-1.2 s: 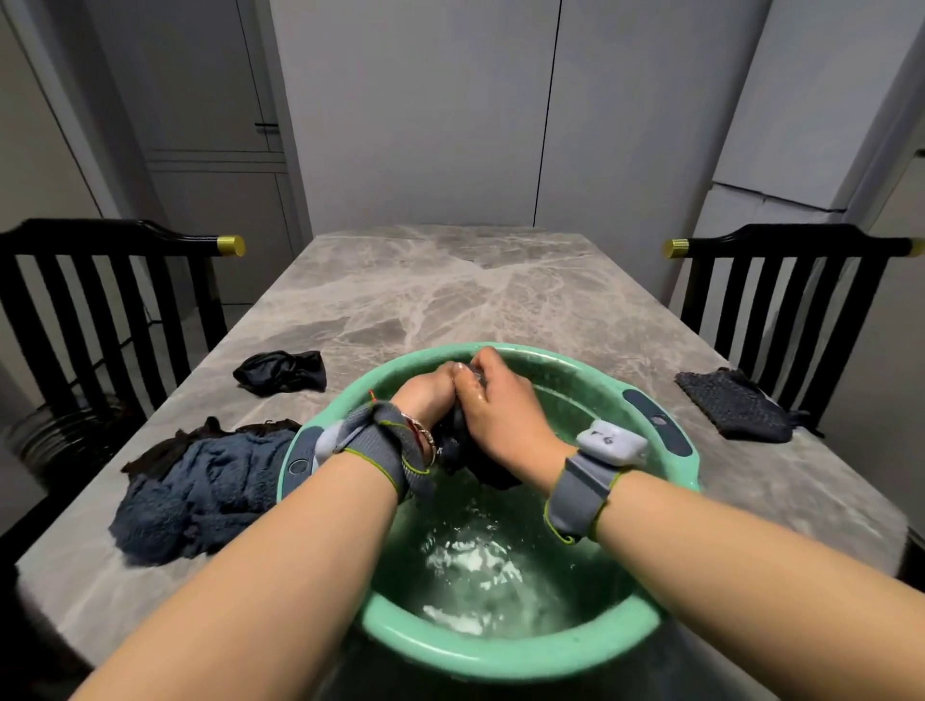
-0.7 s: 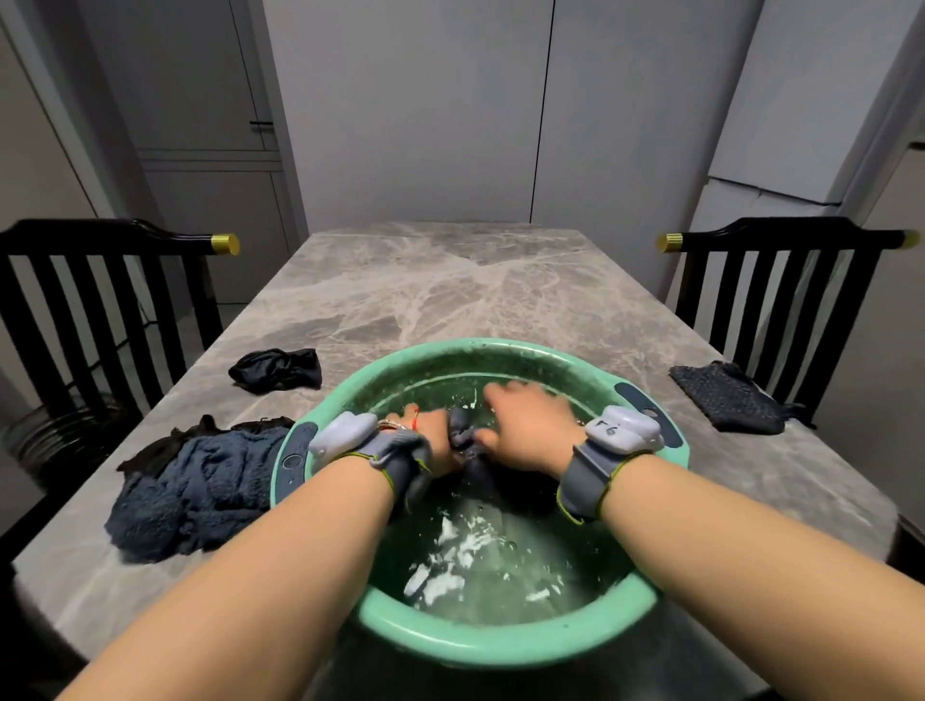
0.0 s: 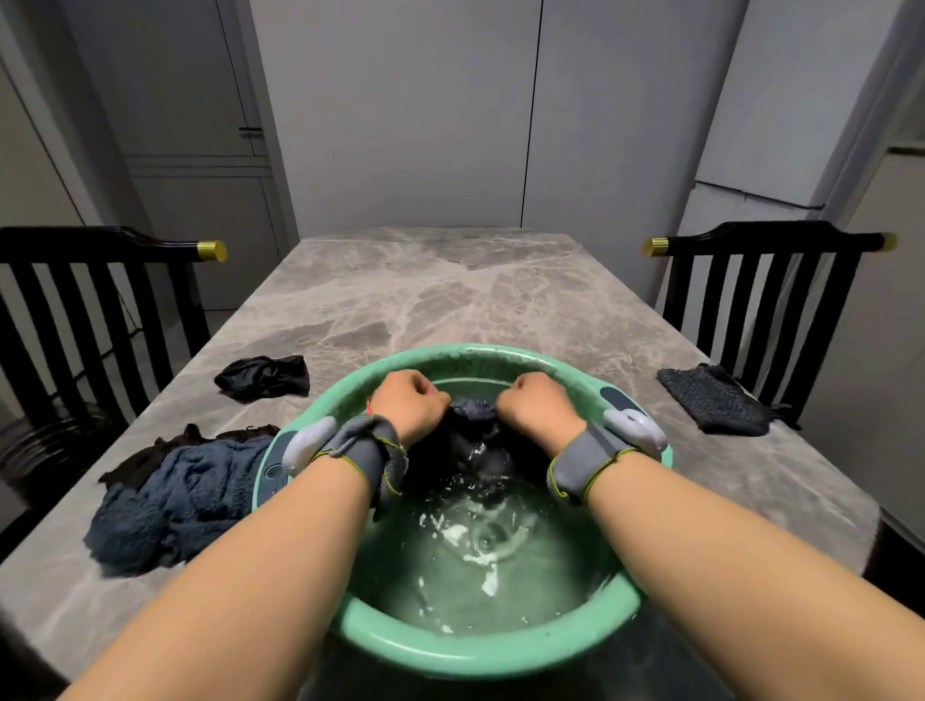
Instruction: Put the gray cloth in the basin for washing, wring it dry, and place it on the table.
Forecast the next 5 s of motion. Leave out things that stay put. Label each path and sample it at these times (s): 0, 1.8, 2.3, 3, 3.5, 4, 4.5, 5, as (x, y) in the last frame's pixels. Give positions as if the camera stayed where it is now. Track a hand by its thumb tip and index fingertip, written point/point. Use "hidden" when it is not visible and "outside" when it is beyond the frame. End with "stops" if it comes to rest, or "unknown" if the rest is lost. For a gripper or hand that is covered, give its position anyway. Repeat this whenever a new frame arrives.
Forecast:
gray cloth: (471, 437) (474, 452) (456, 446) (461, 447) (463, 447) (446, 427) (463, 457) (461, 404)
left hand: (444, 393)/(438, 412) (470, 432)/(444, 447) (422, 399)/(422, 404) (444, 384)/(430, 416) (453, 408)/(446, 424) (432, 370)/(438, 380) (460, 470)/(439, 425) (434, 358)/(461, 398)
right hand: (506, 398)/(506, 410) (490, 394)/(504, 396) (463, 420)/(464, 428) (466, 390)/(485, 383) (464, 416)/(458, 422) (426, 364)/(441, 361) (467, 481)/(462, 423) (469, 381)/(448, 376)

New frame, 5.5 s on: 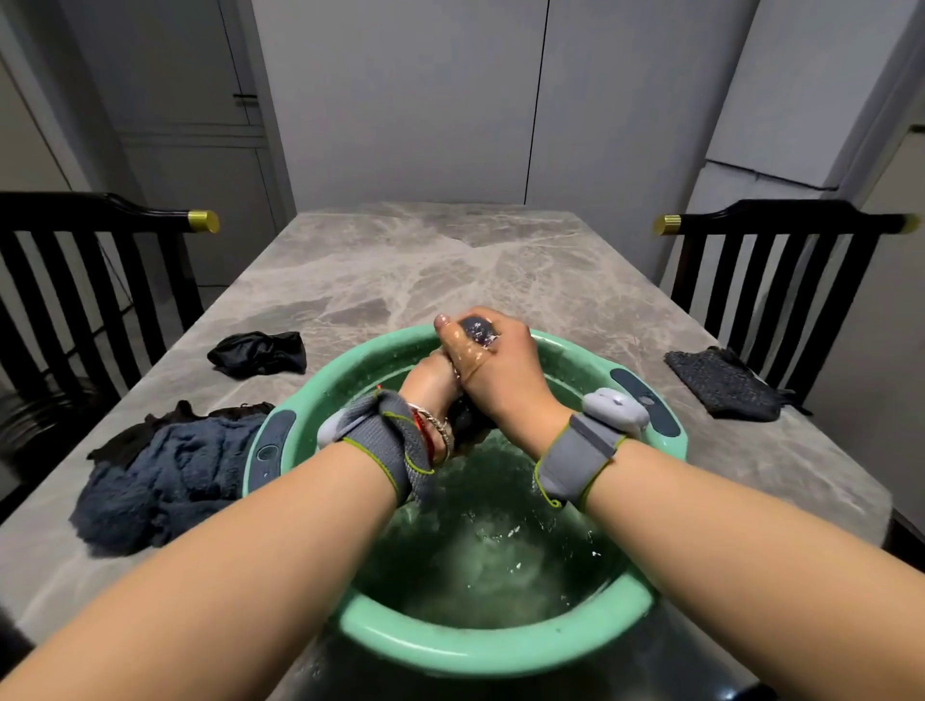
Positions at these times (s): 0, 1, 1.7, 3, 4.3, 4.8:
gray cloth: (468, 405) (478, 461) (474, 438) (461, 423) (474, 443) (457, 413)
left hand: (472, 329)/(490, 360) (439, 446)/(425, 438) (428, 314)/(436, 349) (439, 319)/(447, 356) (459, 416)/(432, 421) (436, 354)/(435, 375)
right hand: (436, 317)/(446, 346) (472, 452)/(470, 430) (442, 319)/(434, 367) (440, 324)/(459, 359) (490, 424)/(498, 433) (456, 340)/(459, 374)

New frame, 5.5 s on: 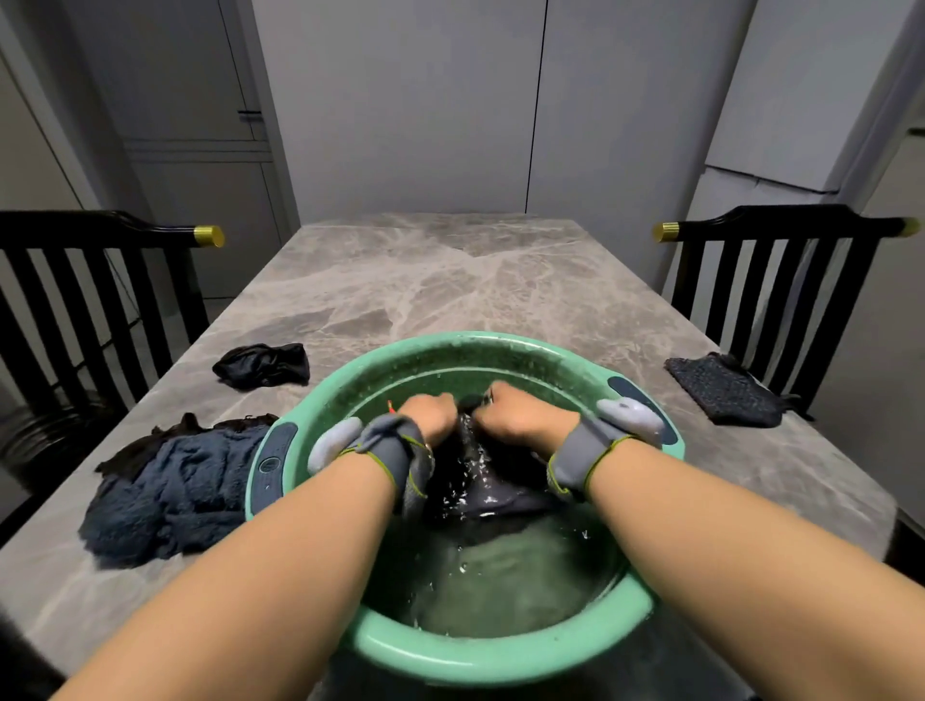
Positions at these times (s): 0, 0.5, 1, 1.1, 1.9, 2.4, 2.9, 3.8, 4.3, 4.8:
gray cloth: (477, 470) (480, 469) (480, 485) (476, 495) (474, 431) (468, 457) (476, 478) (456, 456) (449, 518) (464, 417)
left hand: (433, 390)/(430, 409) (455, 349)/(449, 381) (444, 412)/(425, 399) (431, 429)/(427, 398) (448, 323)/(456, 362) (455, 365)/(436, 396) (468, 400)/(459, 424) (449, 332)/(471, 370) (456, 435)/(441, 435) (436, 355)/(437, 384)
right hand: (470, 416)/(469, 421) (473, 333)/(477, 359) (470, 401)/(492, 379) (465, 455)/(467, 416) (475, 322)/(473, 364) (482, 372)/(499, 393) (491, 433)/(493, 441) (463, 331)/(466, 371) (455, 449)/(476, 440) (458, 383)/(480, 368)

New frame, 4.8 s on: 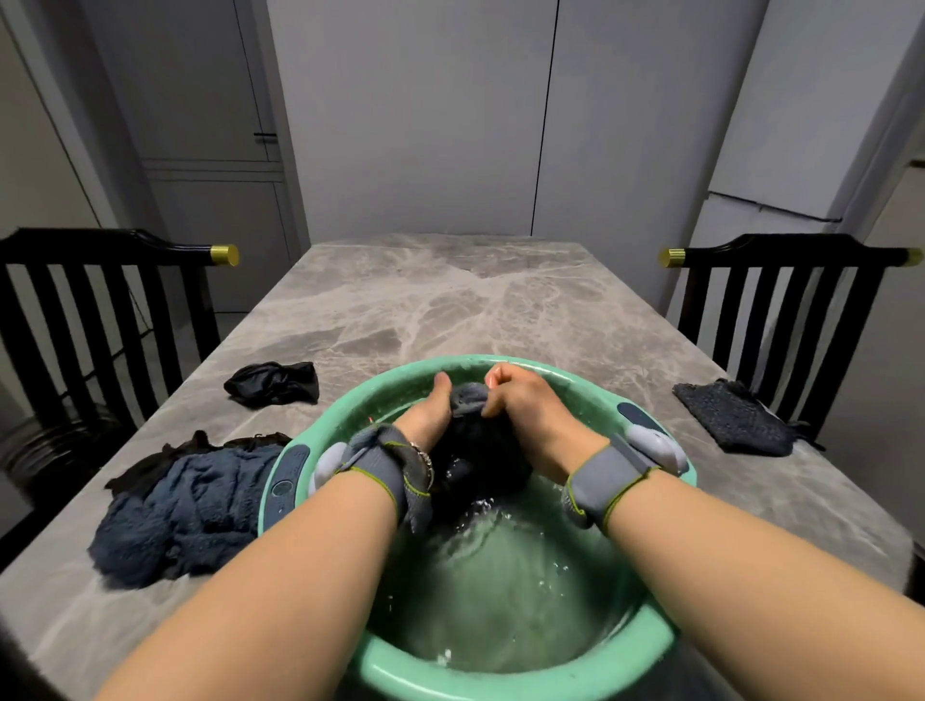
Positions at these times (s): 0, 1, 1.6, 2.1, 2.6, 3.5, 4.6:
gray cloth: (474, 441) (467, 483) (475, 484) (468, 444) (472, 478) (498, 328) (478, 390)
left hand: (447, 378)/(447, 406) (440, 473)/(425, 469) unknown
right hand: (470, 407)/(492, 393) (466, 480)/(472, 449) (427, 373)/(447, 395) (463, 352)/(473, 387) (476, 496)/(486, 448) (511, 273)/(483, 260) (464, 331)/(483, 338)

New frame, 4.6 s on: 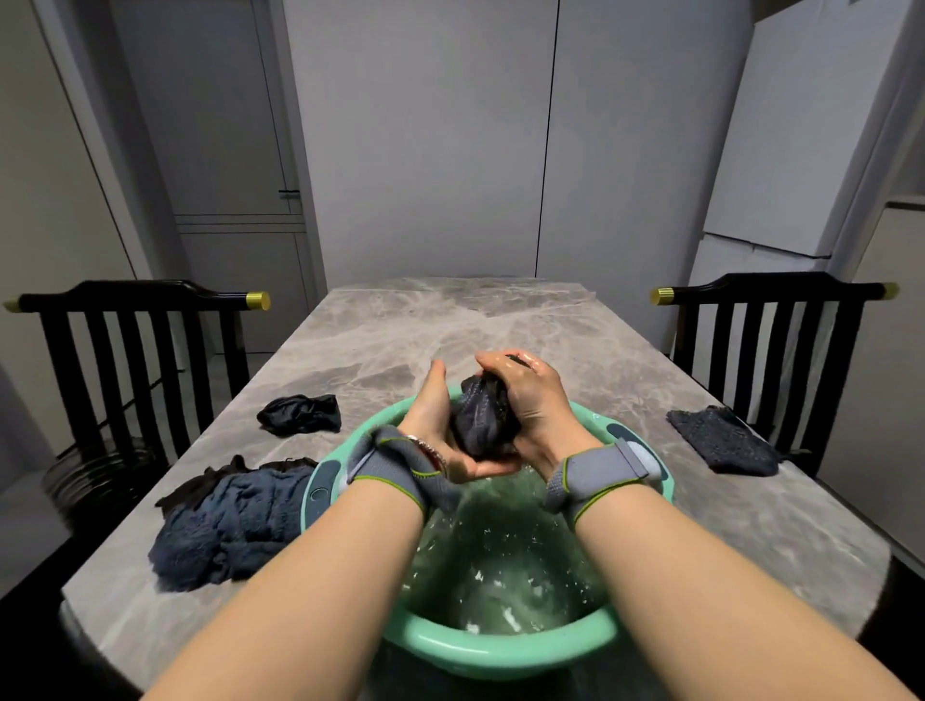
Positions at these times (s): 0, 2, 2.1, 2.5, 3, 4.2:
gray cloth: (484, 412) (510, 473) (508, 474) (478, 410) (471, 340) (490, 387)
left hand: (447, 360)/(516, 403) (510, 410)/(500, 415) (512, 406)/(495, 416) (477, 385)/(477, 402) (442, 310)/(452, 325) (514, 393)/(509, 376)

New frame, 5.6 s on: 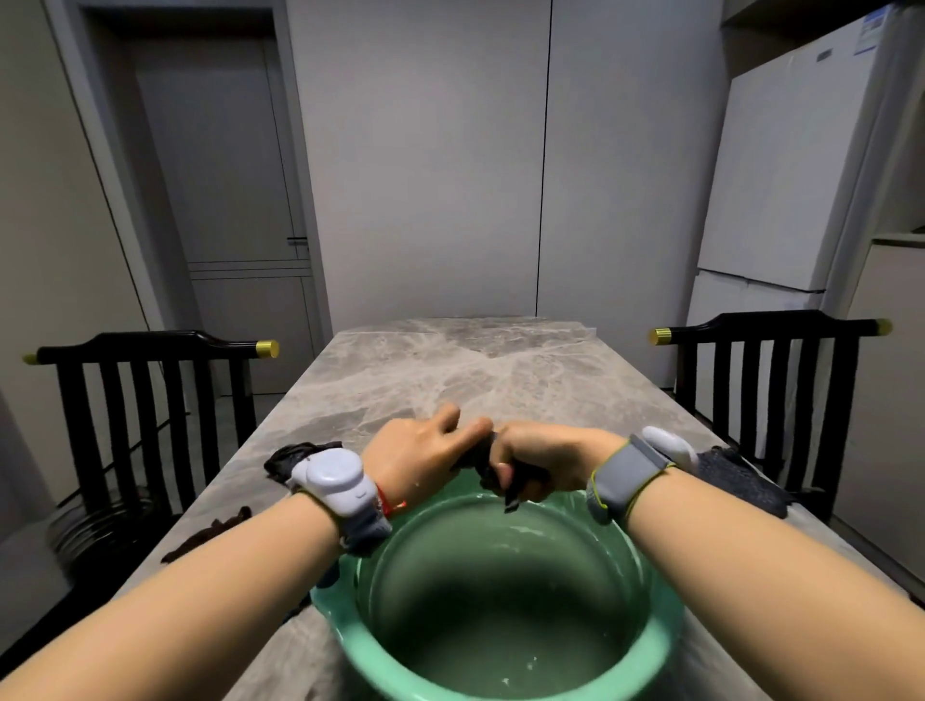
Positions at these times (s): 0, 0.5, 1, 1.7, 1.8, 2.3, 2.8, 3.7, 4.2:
gray cloth: (488, 463) (471, 416) (481, 427) (473, 500) (472, 502) (482, 488) (520, 418) (566, 381) (533, 403)
left hand: (464, 454)/(479, 424) (485, 411)/(478, 420) (500, 479)/(483, 451) (447, 488)/(472, 459) (455, 475)/(477, 449) (472, 503)/(467, 477) (523, 412)/(518, 418) (535, 382)/(536, 370) (479, 375)/(479, 372)
right hand: (497, 483)/(495, 479) (508, 441)/(479, 352) (516, 425)/(501, 407) (484, 553)/(502, 521) (484, 554)/(500, 526) (482, 511)/(491, 492) (546, 388)/(540, 367) (607, 367)/(597, 374) (581, 379)/(588, 371)

